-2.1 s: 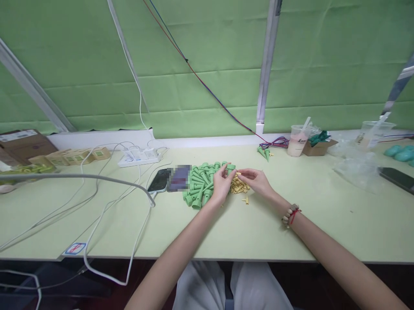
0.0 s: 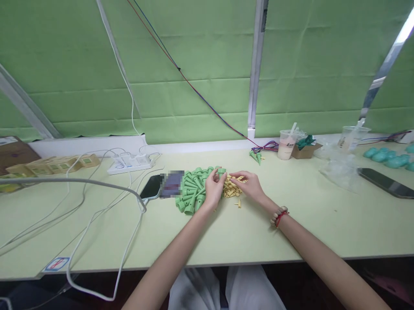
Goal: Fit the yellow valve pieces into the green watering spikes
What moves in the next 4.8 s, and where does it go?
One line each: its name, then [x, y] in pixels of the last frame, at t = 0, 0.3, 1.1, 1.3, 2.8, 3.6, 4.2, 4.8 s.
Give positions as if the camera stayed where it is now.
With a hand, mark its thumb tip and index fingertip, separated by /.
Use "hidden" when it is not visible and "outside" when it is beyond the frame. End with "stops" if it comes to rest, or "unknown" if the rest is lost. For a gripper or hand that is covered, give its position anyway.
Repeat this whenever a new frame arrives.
green watering spike: [221, 173] [215, 170] [221, 174] [222, 172] [224, 175] [217, 178] [232, 207] [238, 202]
left hand: [227, 172]/[222, 167] [221, 167]/[214, 165] [230, 170]/[227, 169] [230, 169]/[223, 167] [230, 173]/[234, 173] [221, 180]/[216, 168] [236, 208]/[234, 198] [245, 207]/[244, 199]
right hand: [231, 178]/[229, 176] [235, 174]/[232, 174] [232, 180]/[233, 179] [230, 174]/[229, 178] [230, 181]/[229, 183] [221, 184]/[220, 188] [229, 218]/[230, 219] [240, 216]/[243, 214]

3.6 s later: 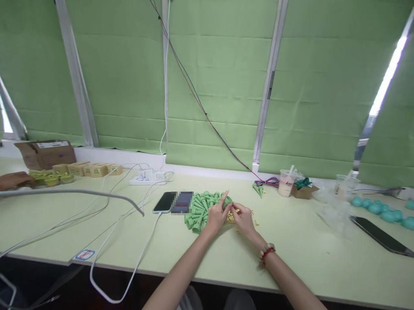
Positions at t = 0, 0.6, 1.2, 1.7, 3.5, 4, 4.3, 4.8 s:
green watering spike: [226, 202] [237, 231] [242, 227] [234, 225] hidden [236, 237] [235, 233] [234, 232]
left hand: [230, 204]/[226, 194] [241, 232]/[239, 224] [248, 231]/[248, 226] [242, 223]/[242, 217] unknown
right hand: [230, 208]/[228, 211] [234, 240]/[234, 243] [244, 241]/[246, 239] [243, 225]/[240, 233] [238, 233]/[235, 234] [240, 231]/[239, 232] [240, 232]/[240, 234] [241, 228]/[239, 227]

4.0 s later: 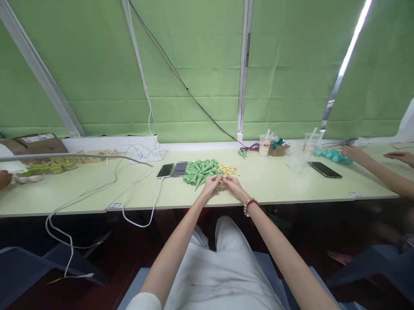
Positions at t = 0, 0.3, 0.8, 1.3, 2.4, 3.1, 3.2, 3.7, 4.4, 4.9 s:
green watering spike: [218, 183] [218, 182] [217, 181] [221, 177] [220, 177] [213, 163] [212, 163] [211, 161] [214, 167] [215, 166]
yellow valve piece: hidden hidden [221, 176] hidden hidden hidden hidden [215, 163] [219, 169] [221, 166]
left hand: [223, 175]/[224, 179] [221, 173]/[221, 172] [218, 172]/[219, 172] [222, 175]/[221, 172] [220, 173]/[223, 171] [217, 159]/[217, 160] [216, 158]/[216, 160] [215, 158]/[217, 159] [217, 164]/[219, 165] [219, 163]/[222, 166]
right hand: [220, 178]/[220, 180] [220, 179]/[221, 181] [221, 177]/[220, 178] [223, 181]/[222, 180] [222, 179]/[220, 182] [215, 167]/[217, 171] [215, 166]/[217, 170] [216, 162]/[214, 169] [217, 168]/[222, 172] [217, 169]/[223, 172]

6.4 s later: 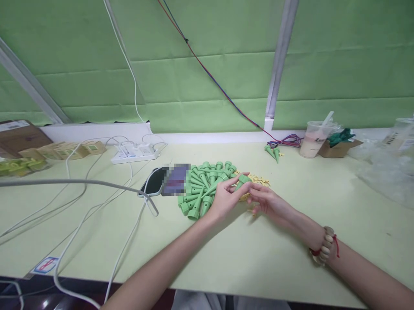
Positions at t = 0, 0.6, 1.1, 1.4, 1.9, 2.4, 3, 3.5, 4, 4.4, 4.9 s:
green watering spike: [241, 182] [237, 184] [239, 183] [240, 184] [238, 183] [235, 182] [238, 183] [225, 181] [233, 193] [211, 219] [211, 219]
yellow valve piece: [246, 195] [244, 187] [247, 190] [247, 189] [244, 188] [244, 187] [246, 188] [255, 180] hidden hidden hidden
left hand: [251, 182]/[250, 180] [242, 178]/[242, 179] [242, 178]/[243, 191] [244, 178]/[244, 184] [244, 179]/[242, 183] [243, 177]/[243, 181] [240, 177]/[245, 187] [226, 169]/[233, 172] [231, 198]/[239, 185] [265, 229]/[269, 223] [252, 206]/[255, 203]
right hand: [246, 189]/[241, 189] [246, 186]/[244, 190] [244, 192]/[254, 190] [245, 190]/[248, 188] [244, 189]/[246, 191] [242, 188]/[241, 195] [246, 189]/[245, 182] [257, 182]/[257, 187] [250, 182]/[245, 179] [268, 162]/[270, 156] [277, 156]/[275, 155]

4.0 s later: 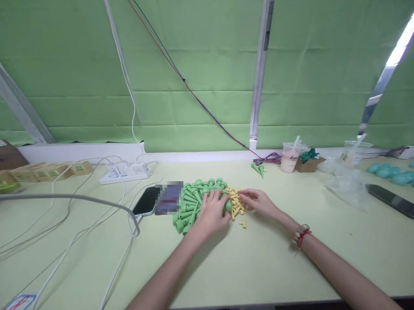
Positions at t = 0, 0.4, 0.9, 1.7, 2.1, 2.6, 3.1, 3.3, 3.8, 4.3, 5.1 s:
green watering spike: [227, 206] [208, 230] [208, 230] [208, 230] [208, 230] [208, 230] [208, 230] [208, 230] hidden hidden hidden
green watering spike: [257, 169] [255, 169] [258, 172] [230, 187] [229, 201] [241, 209] [245, 215] [242, 218] [237, 213] [239, 213] [239, 205]
left hand: [225, 212]/[232, 200] [256, 239]/[260, 233] [244, 219]/[247, 216] [224, 194]/[219, 183] [226, 192]/[223, 187] [244, 202]/[238, 189] [241, 200]/[249, 200] [241, 201]/[242, 197] [240, 199]/[242, 197] [240, 198]/[245, 205] [243, 206]/[239, 192]
right hand: [241, 196]/[237, 194] [257, 178]/[258, 173] [263, 172]/[262, 171] [239, 193]/[235, 193] [235, 201]/[233, 210] [245, 194]/[252, 214] [247, 199]/[260, 217] [244, 201]/[253, 224] [239, 198]/[249, 215] [246, 202]/[252, 218] [242, 199]/[250, 211]

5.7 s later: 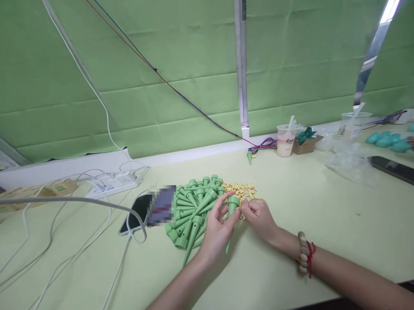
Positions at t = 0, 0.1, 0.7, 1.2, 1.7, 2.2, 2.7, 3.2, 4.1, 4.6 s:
green watering spike: [231, 215] [232, 216] [232, 224] [231, 218] [224, 212] [223, 210] [223, 212] [225, 210] [220, 207] [220, 207]
left hand: [244, 208]/[236, 194] [244, 209]/[236, 194] [243, 213]/[237, 200] [241, 206]/[235, 193] [233, 200]/[228, 190] [230, 202]/[225, 190] [231, 202]/[226, 193] [232, 200]/[227, 193] [228, 198]/[223, 190] [229, 198]/[223, 190]
right hand: [240, 200]/[253, 220] [240, 202]/[250, 222] [243, 207]/[247, 226] [241, 203]/[249, 218] [233, 205]/[241, 217] [232, 205]/[231, 205] [235, 206]/[235, 210] [234, 205]/[236, 209] [231, 207]/[229, 199] [232, 205]/[228, 197]

